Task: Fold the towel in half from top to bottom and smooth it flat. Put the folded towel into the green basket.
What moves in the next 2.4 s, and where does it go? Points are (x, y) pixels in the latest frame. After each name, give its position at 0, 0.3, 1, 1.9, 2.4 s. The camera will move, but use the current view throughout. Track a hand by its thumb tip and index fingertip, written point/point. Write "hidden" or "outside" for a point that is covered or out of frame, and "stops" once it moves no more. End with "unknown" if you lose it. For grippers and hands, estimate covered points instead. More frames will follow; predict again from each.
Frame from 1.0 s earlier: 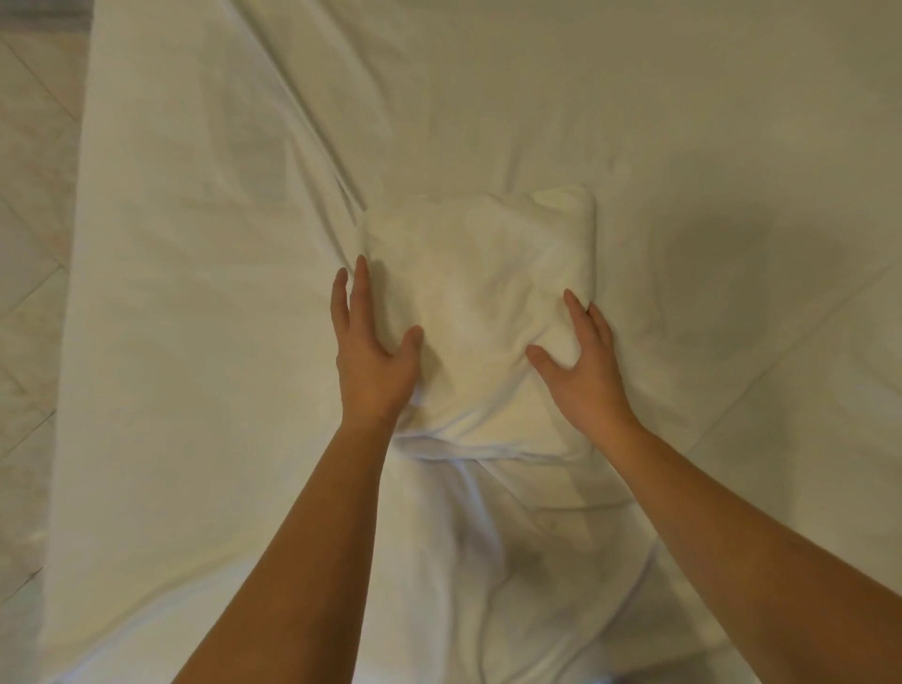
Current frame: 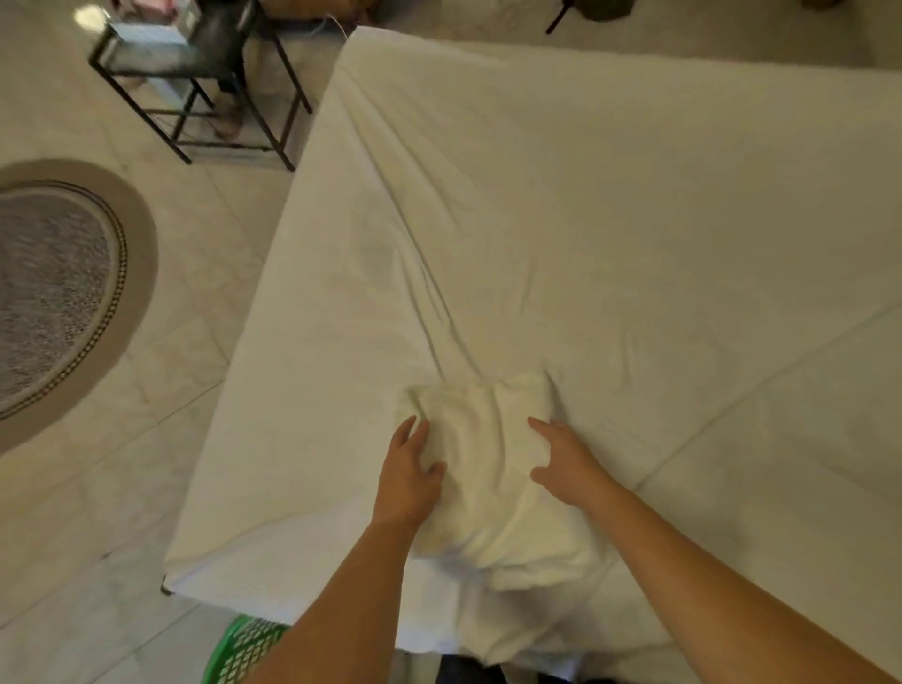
folded white towel: (493, 479) (481, 574) outside outside outside
left hand: (440, 467)/(424, 422) (413, 572)/(382, 521) outside outside outside
right hand: (532, 474)/(533, 420) (515, 547)/(501, 478) outside/(315, 668) outside outside

